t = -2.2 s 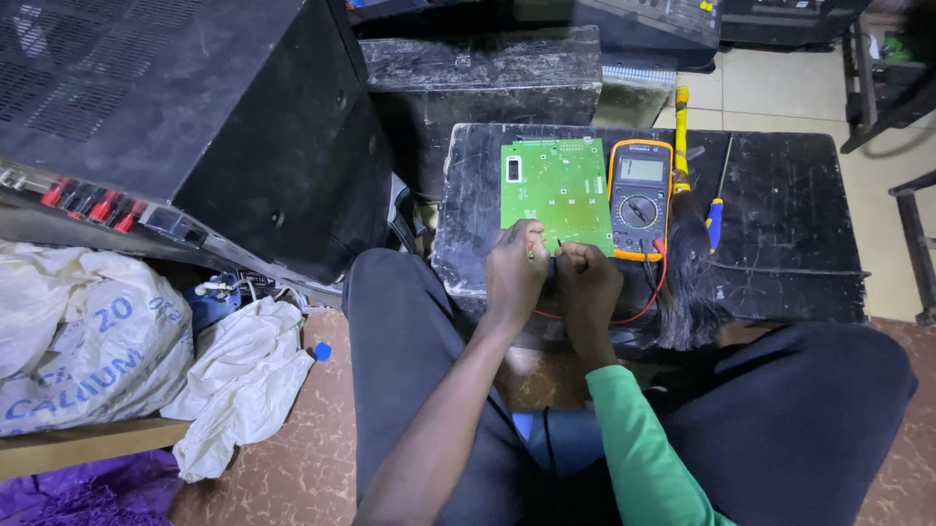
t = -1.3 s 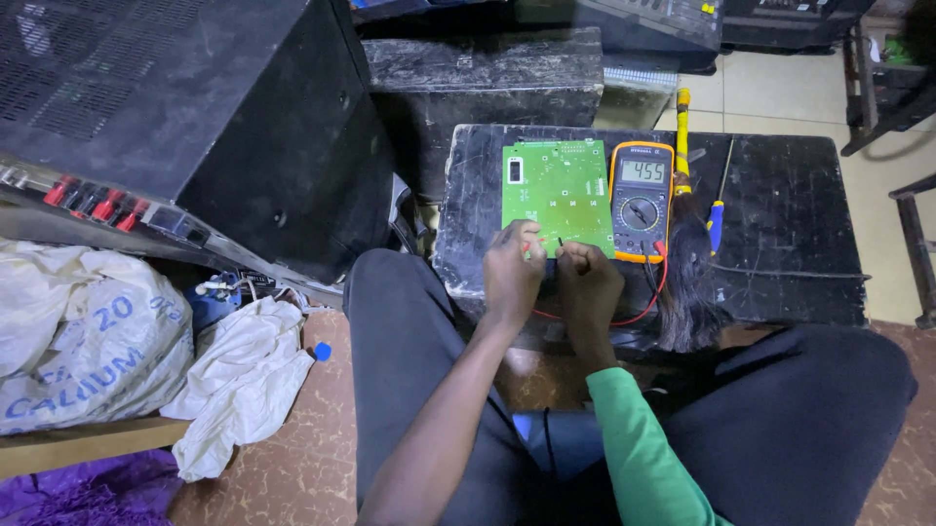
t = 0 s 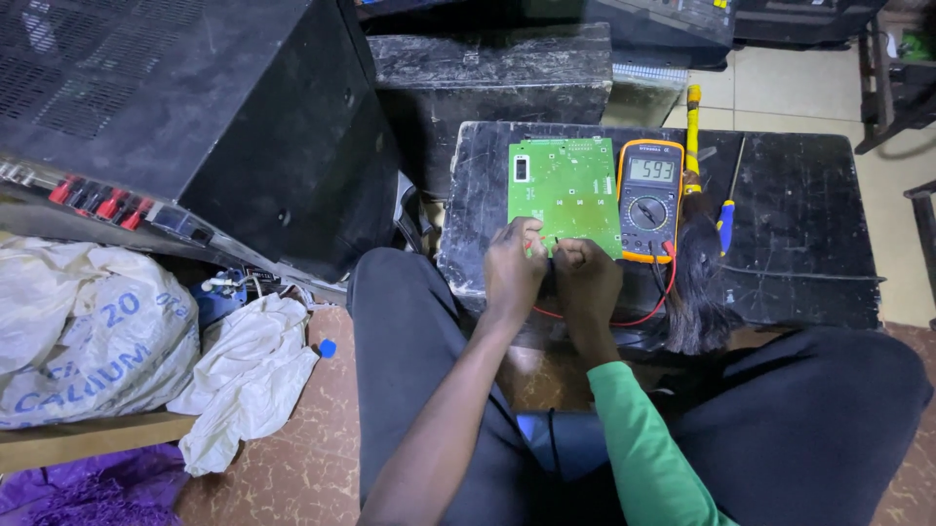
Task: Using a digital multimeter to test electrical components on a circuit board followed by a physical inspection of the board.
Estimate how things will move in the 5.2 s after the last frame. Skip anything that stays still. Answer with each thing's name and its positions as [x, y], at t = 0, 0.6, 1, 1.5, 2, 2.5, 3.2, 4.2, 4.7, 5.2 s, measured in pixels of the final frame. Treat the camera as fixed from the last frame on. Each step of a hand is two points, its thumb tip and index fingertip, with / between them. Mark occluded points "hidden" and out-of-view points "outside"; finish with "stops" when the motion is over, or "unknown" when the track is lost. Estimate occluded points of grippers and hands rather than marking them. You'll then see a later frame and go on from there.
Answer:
red multimeter probe: [529, 245] [539, 245] [538, 244] [539, 244] [539, 245] [554, 239] [557, 235] [550, 236] [547, 246] [546, 251]
black multimeter probe: [560, 248] [571, 246] [571, 246] [571, 246] [571, 247] [594, 242] [592, 243] [598, 242] [588, 246] [585, 250]
left hand: [535, 245]/[539, 229] [545, 240]/[548, 226] [545, 241]/[548, 226] [545, 242]/[548, 228] [544, 239]/[548, 226] [561, 231]/[567, 220] [561, 225]/[569, 212] [552, 228]/[561, 213] [552, 241]/[555, 226] [553, 249]/[558, 235]
right hand: [556, 249]/[562, 245] [568, 242]/[572, 242] [563, 244]/[568, 243] [568, 242]/[569, 241] [565, 244]/[568, 242] [592, 245]/[593, 239] [590, 241]/[589, 242] [607, 247]/[594, 245] [587, 247]/[588, 242] [588, 251]/[583, 250]

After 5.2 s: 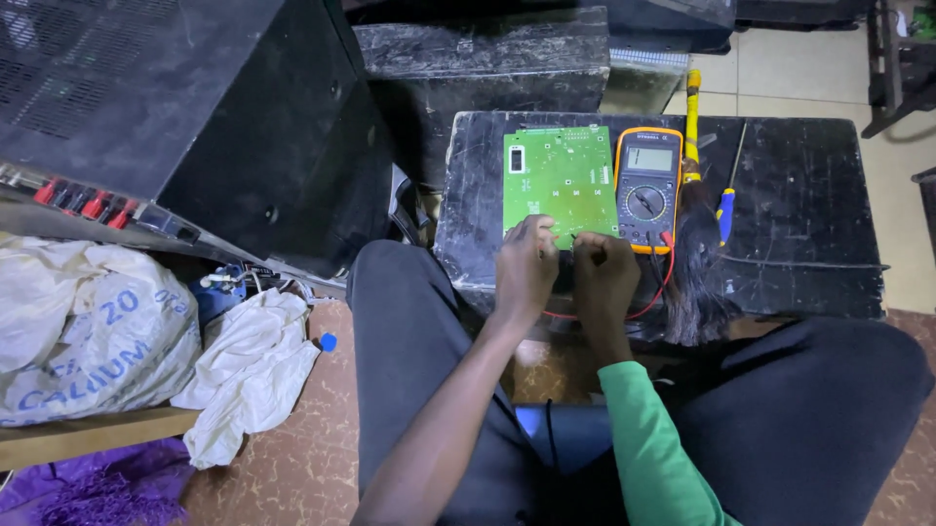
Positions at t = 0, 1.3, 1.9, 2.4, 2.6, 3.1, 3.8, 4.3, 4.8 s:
red multimeter probe: [541, 244] [547, 244] [542, 241] [542, 242] [543, 241] [542, 241] [562, 235] stops
black multimeter probe: [581, 243] [579, 242] [577, 240] [573, 241] [572, 240] [573, 240] [598, 235] stops
left hand: [549, 242]/[553, 227] [546, 235]/[558, 227] [542, 233]/[552, 223] [541, 236]/[551, 225] [542, 237]/[550, 225] [542, 238]/[551, 224] [560, 235]/[572, 213] [557, 238]/[574, 217] [563, 239]/[582, 222]
right hand: [584, 243]/[579, 242] [575, 244]/[577, 238] [576, 234]/[579, 232] [571, 238]/[575, 235] [568, 243]/[572, 241] [571, 240]/[573, 238] [600, 247]/[599, 250] [599, 240]/[600, 233] [599, 239]/[598, 231]

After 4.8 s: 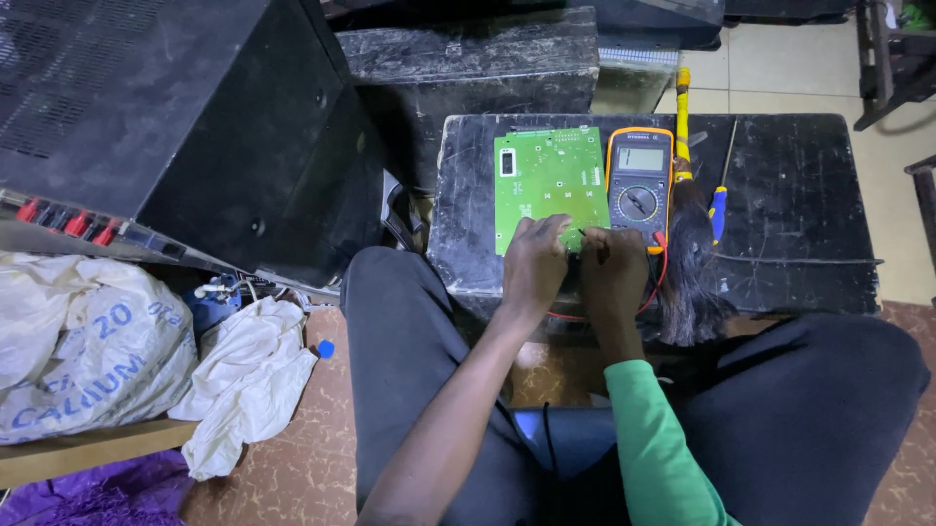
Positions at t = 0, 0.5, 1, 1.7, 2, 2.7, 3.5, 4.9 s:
red multimeter probe: [557, 240] [561, 241] [555, 239] [558, 243] [558, 243] [562, 231] [563, 242] [568, 220]
black multimeter probe: [588, 237] [587, 237] [588, 238] [588, 241] [589, 241] [613, 233] [598, 244] [604, 229]
left hand: [553, 240]/[572, 222] [556, 243]/[579, 227] [555, 239]/[571, 218] [561, 247]/[577, 219] [559, 249]/[576, 221] [558, 235]/[578, 206] [563, 248]/[581, 220] [570, 222]/[593, 201]
right hand: [590, 239]/[589, 231] [585, 240]/[586, 233] [589, 244]/[590, 252] [592, 245]/[593, 263] [594, 243]/[590, 244] [613, 237]/[616, 228] [600, 244]/[598, 244] [603, 232]/[604, 227]

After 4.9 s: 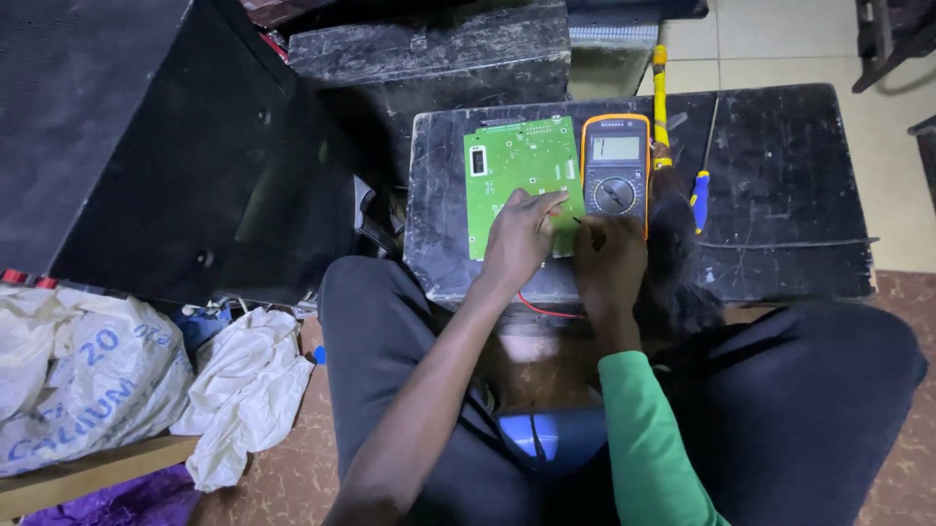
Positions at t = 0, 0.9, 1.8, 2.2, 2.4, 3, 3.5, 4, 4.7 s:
red multimeter probe: [546, 218] [549, 219] [550, 224] [556, 224] [558, 224] [561, 223] [564, 225] [562, 218] [561, 209]
black multimeter probe: [584, 225] [583, 224] [585, 224] [594, 222] [592, 223] [592, 224] [592, 224] [593, 225] [608, 214]
right hand: [583, 228]/[583, 223] [581, 227]/[579, 224] [584, 226]/[583, 224] [593, 228]/[593, 223] [591, 228]/[589, 225] [594, 230]/[589, 230] [596, 230]/[588, 232] [594, 231]/[590, 228] [614, 225]/[612, 222]

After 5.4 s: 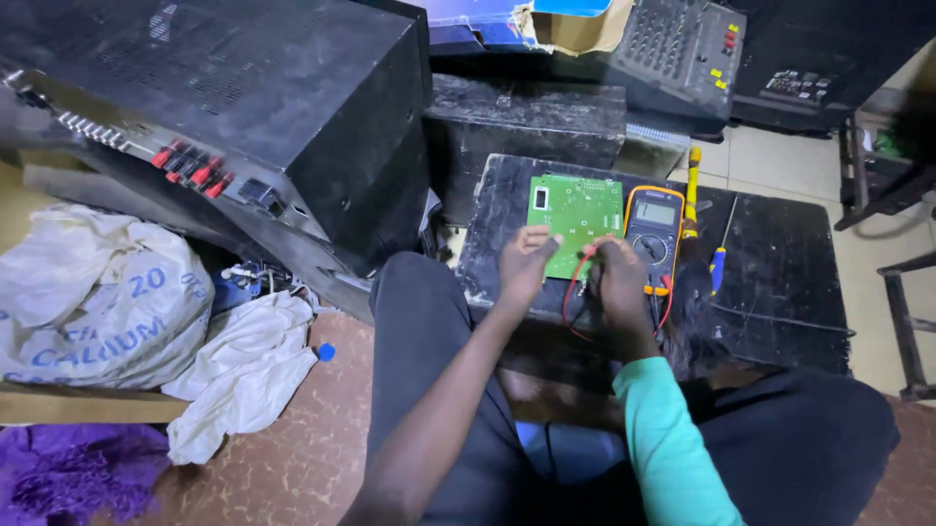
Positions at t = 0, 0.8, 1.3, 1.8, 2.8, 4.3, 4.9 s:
green circuit board: [573, 228] [573, 228] [573, 228] [573, 228] [569, 201] [595, 170] [599, 172]
red multimeter probe: [586, 254] [568, 250] [571, 258] [591, 244] [611, 233] [623, 264] [596, 258]
black multimeter probe: [598, 266] [595, 245] [580, 273] [583, 271] [622, 244] [622, 271] hidden
left hand: [560, 238]/[547, 229] [571, 233]/[572, 226] [576, 240]/[581, 231] [567, 220]/[555, 203] [516, 199]/[518, 186] [546, 204]/[550, 190] [557, 209]/[553, 185]
right hand: [600, 242]/[593, 244] [568, 233]/[565, 235] [581, 268]/[576, 268] [588, 254]/[584, 258] [614, 237]/[608, 232] [637, 226]/[611, 263] [600, 212]/[598, 251]

